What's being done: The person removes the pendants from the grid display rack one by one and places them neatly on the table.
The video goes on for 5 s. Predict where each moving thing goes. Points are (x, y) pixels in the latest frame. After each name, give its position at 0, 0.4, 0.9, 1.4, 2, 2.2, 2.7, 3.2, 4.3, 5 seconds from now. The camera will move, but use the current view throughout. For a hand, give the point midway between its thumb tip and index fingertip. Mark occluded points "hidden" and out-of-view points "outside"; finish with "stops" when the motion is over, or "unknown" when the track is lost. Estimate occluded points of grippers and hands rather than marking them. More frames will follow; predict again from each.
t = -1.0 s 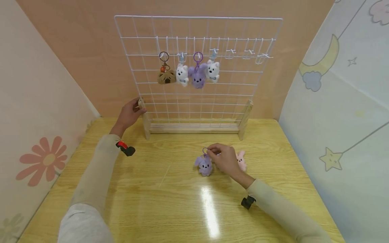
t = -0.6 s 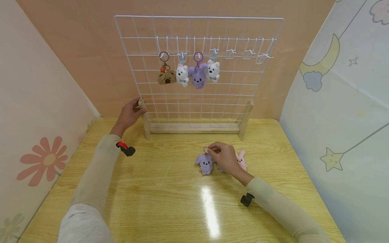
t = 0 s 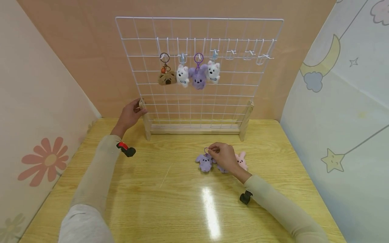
right hand: (211, 151) (209, 153) (211, 150) (213, 140) (219, 111) (220, 101) (221, 78) (221, 61) (217, 55) (218, 54)

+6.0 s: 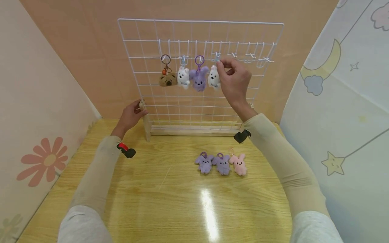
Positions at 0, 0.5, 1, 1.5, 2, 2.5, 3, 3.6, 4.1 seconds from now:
white plush dog keychain: (214, 77) (213, 83) (208, 97) (203, 110) (199, 122) (197, 131) (194, 139) (189, 150) (188, 159)
right hand: (222, 60) (222, 66) (215, 82) (209, 99) (204, 112) (201, 123) (198, 131) (192, 143) (190, 153)

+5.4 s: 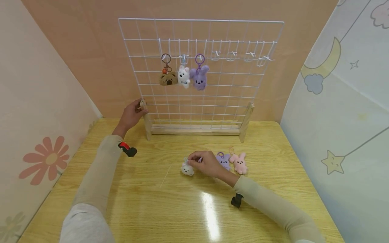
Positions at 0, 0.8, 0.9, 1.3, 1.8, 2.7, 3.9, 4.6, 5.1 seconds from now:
right hand: (190, 163) (190, 156) (190, 156) (190, 155) (190, 155) (193, 148) (202, 99) (209, 67) (208, 62)

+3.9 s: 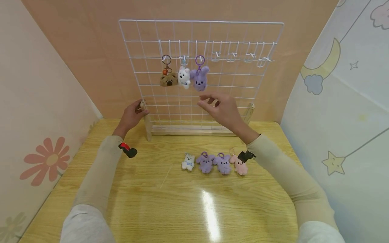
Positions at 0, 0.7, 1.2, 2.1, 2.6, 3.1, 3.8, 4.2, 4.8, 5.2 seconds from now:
purple plush bunny keychain: (200, 79) (200, 79) (200, 79) (200, 80) (200, 79) (200, 79) (199, 81) (200, 83) (198, 92) (194, 104)
right hand: (202, 100) (209, 68) (208, 63) (206, 58) (207, 57) (207, 56) (206, 59) (208, 61) (206, 69) (201, 86)

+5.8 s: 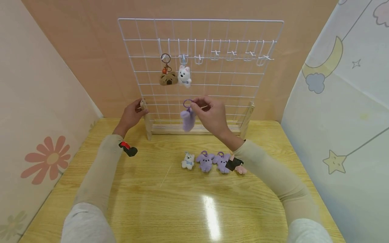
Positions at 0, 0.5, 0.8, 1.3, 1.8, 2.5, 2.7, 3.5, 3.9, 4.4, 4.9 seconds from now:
purple plush bunny keychain: (188, 120) (185, 122) (186, 125) (180, 133) (176, 143) (173, 158) (172, 160) (173, 165) (174, 164) stops
right hand: (194, 103) (192, 107) (189, 108) (182, 118) (178, 131) (173, 147) (173, 150) (172, 156) (175, 154) (175, 151) (177, 150)

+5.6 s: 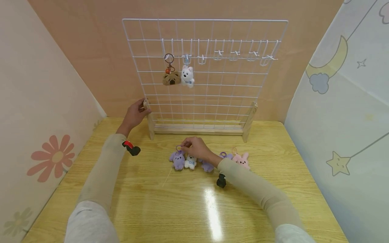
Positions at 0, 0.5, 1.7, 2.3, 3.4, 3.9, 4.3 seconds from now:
right hand: (183, 149) (183, 150) (186, 114) (192, 82) (190, 62) stops

